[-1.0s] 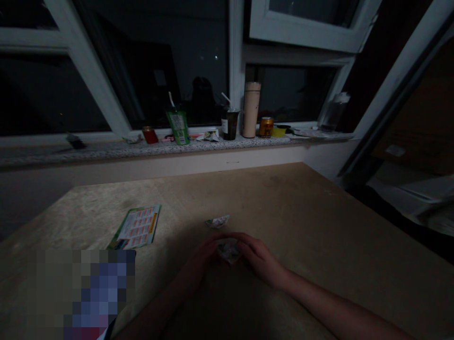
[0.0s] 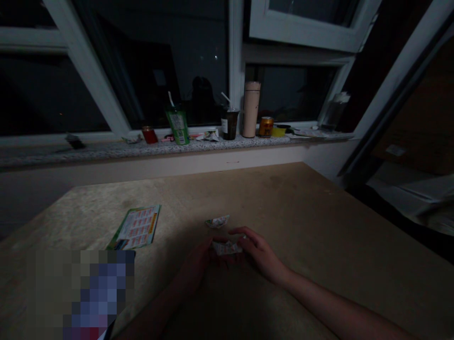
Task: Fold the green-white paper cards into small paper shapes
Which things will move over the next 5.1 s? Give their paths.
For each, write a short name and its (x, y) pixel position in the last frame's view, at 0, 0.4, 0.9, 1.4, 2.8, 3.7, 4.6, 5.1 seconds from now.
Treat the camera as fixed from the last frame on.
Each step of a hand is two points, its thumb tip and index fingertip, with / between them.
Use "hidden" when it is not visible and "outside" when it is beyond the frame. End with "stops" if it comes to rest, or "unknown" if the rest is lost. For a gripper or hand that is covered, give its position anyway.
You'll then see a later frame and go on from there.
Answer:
small folded paper boat: (228, 247) (228, 245) (233, 233) (239, 227) (240, 218) stops
left hand: (215, 238)/(229, 243) (215, 235)/(230, 241) (214, 238)/(221, 230) (221, 245)/(221, 225) (232, 236)/(230, 219) (215, 260)/(224, 251) (161, 256)/(170, 246) (147, 257)/(148, 238)
right hand: (238, 237)/(230, 235) (239, 236)/(233, 235) (243, 229)/(244, 232) (244, 224)/(245, 225) (250, 214)/(248, 215) (235, 238)/(230, 224) (177, 252)/(167, 239) (156, 250)/(145, 234)

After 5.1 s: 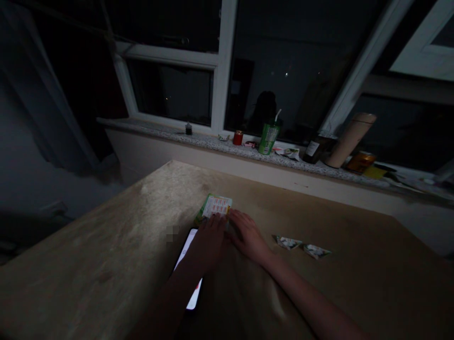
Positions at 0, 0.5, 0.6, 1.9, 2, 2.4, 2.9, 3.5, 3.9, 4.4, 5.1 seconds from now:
green-white paper card: (216, 210) (216, 212) (215, 212) (267, 260) (276, 265) (299, 287) (311, 302) (311, 295) (309, 297) (306, 291) (301, 289)
left hand: (225, 237)/(226, 221) (217, 236)/(218, 223) (217, 234)/(219, 222) (272, 290)/(282, 287) (275, 303)/(290, 293) (274, 314)/(310, 298) (275, 316)/(309, 296) (299, 317)/(313, 296) (300, 324)/(307, 271) (296, 294)/(303, 269) (295, 301)/(295, 263)
right hand: (230, 235)/(226, 216) (222, 235)/(218, 216) (223, 231)/(217, 219) (282, 285)/(263, 262) (290, 290)/(269, 266) (320, 312)/(294, 285) outside/(314, 300) outside/(320, 319) outside/(323, 325) (317, 304)/(311, 298) (312, 321)/(298, 268)

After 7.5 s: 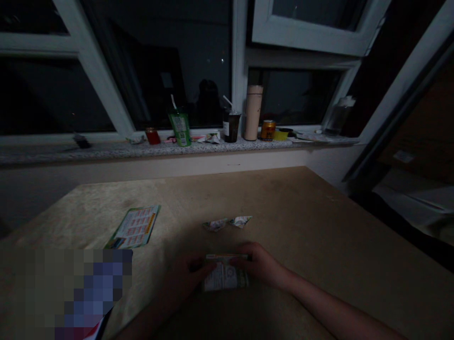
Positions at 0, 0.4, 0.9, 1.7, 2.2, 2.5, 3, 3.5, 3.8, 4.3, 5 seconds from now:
green-white paper card: (226, 273) (226, 272) (225, 272) (235, 267) (233, 269) (232, 269) (230, 272) (222, 266) (243, 256) (227, 263) (234, 270)
left hand: (215, 263)/(216, 263) (215, 259)/(213, 271) (214, 258)/(215, 267) (232, 306)/(238, 263) (235, 320)/(241, 268) (236, 337)/(241, 273) (241, 339)/(243, 276) (239, 332)/(240, 278) (233, 322)/(242, 278) (235, 331)/(242, 274) outside/(247, 281)
right hand: (230, 262)/(240, 271) (229, 258)/(234, 269) (230, 257)/(235, 268) (240, 251)/(243, 260) (243, 253)/(242, 259) (244, 253)/(241, 257) (235, 257)/(229, 247) (217, 283)/(214, 244) (208, 304)/(207, 255) (225, 271)/(223, 249) (237, 246)/(237, 248)

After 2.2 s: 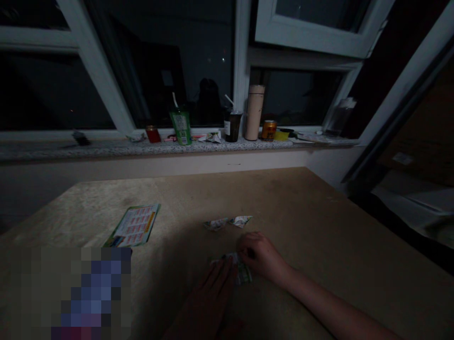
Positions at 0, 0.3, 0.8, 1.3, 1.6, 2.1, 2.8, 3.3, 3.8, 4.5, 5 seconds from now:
green-white paper card: (233, 268) (232, 268) (230, 271) (222, 266) (243, 255) (226, 262) (234, 270) (232, 269) (231, 265) (228, 265) (228, 269)
left hand: (234, 320)/(241, 268) (236, 336)/(241, 272) (241, 338)/(243, 276) (238, 331)/(240, 277) (232, 321)/(242, 277) (234, 330)/(241, 273) outside/(247, 280) outside/(247, 280) outside/(241, 270) (212, 312)/(232, 284) (207, 319)/(221, 288)
right hand: (243, 253)/(242, 258) (244, 253)/(241, 256) (235, 257)/(229, 246) (217, 282)/(215, 244) (208, 303)/(207, 254) (225, 270)/(223, 249) (236, 245)/(237, 247) (238, 253)/(237, 253) (255, 330)/(236, 287) (248, 327)/(230, 283) (244, 337)/(231, 281)

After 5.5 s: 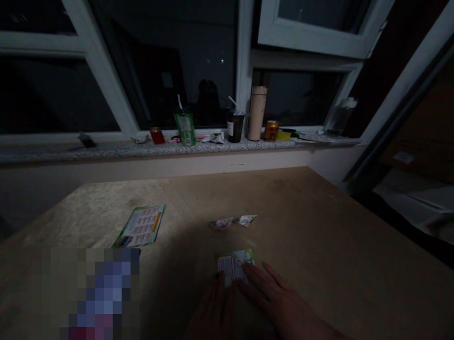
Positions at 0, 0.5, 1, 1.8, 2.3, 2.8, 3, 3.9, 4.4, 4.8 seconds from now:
green-white paper card: (235, 267) (235, 267) (235, 267) (237, 268) (243, 266) (240, 276) (240, 273) (237, 257) (232, 257) (232, 256)
right hand: (257, 334)/(238, 283) (255, 331)/(238, 282) (256, 334)/(238, 281) (257, 322)/(235, 297) (256, 330)/(234, 296) (245, 295)/(231, 264) (246, 305)/(239, 273) (240, 254)/(239, 259) (237, 251)/(234, 250) (237, 253)/(233, 252)

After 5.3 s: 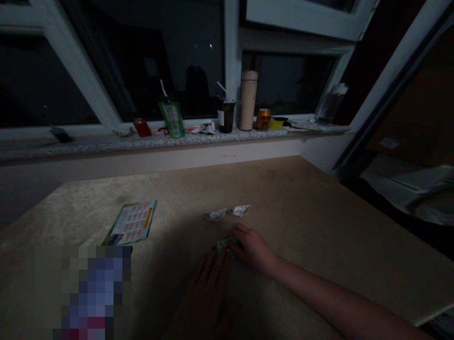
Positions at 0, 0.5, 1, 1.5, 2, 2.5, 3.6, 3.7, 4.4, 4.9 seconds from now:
left hand: (231, 299)/(231, 256) (229, 300)/(231, 256) (230, 301)/(231, 258) (234, 301)/(229, 257) (236, 301)/(229, 257) (230, 306)/(229, 256) (225, 307)/(229, 254) (223, 304)/(228, 254) (215, 307)/(227, 262) (217, 304)/(229, 264)
right hand: (230, 244)/(227, 242) (230, 246)/(225, 242) (230, 247)/(225, 241) (229, 247)/(225, 241) (230, 245)/(225, 241) (229, 245)/(228, 233) (244, 298)/(231, 258) (244, 300)/(231, 257) (244, 300)/(229, 258) (242, 304)/(227, 260)

